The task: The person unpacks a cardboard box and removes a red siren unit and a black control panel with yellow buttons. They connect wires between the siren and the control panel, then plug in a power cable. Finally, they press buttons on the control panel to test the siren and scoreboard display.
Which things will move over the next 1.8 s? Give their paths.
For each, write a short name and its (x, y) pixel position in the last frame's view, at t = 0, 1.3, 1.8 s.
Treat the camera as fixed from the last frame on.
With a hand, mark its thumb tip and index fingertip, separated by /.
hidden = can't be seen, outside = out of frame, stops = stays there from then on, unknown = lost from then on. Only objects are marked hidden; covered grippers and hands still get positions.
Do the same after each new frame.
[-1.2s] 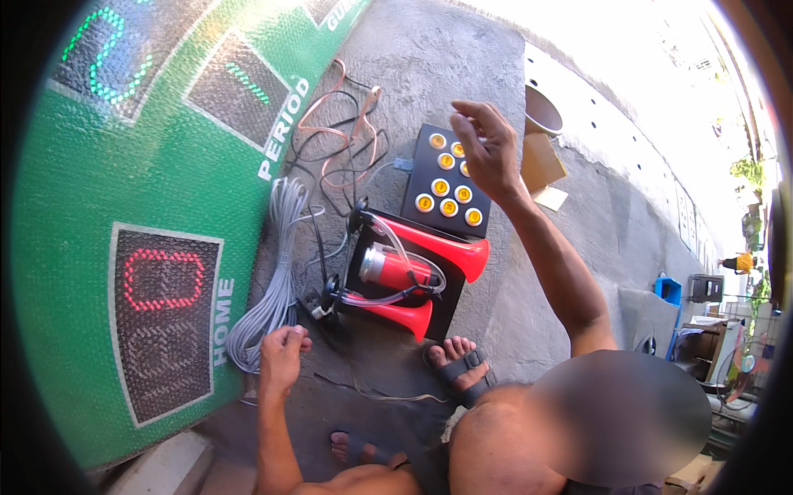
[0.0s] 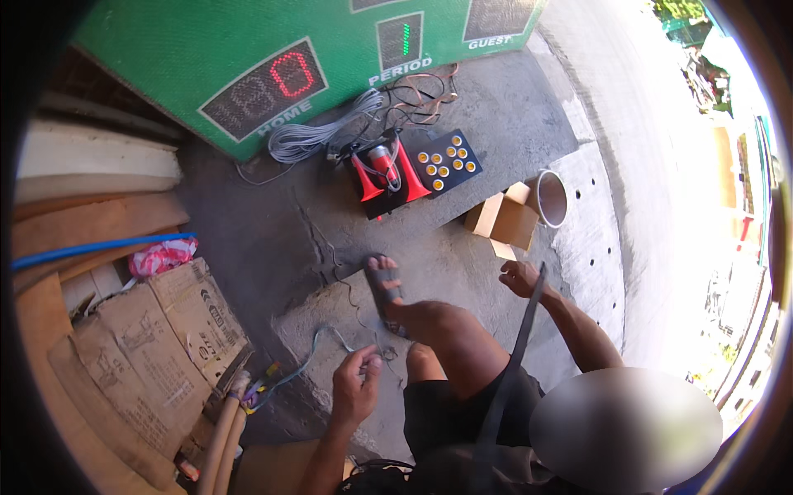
left hand: (378, 358)/(372, 348) (469, 257)/(462, 253) (408, 211)/(398, 210)
right hand: (503, 277)/(505, 271) (455, 143)/(457, 146) (463, 129)/(451, 136)

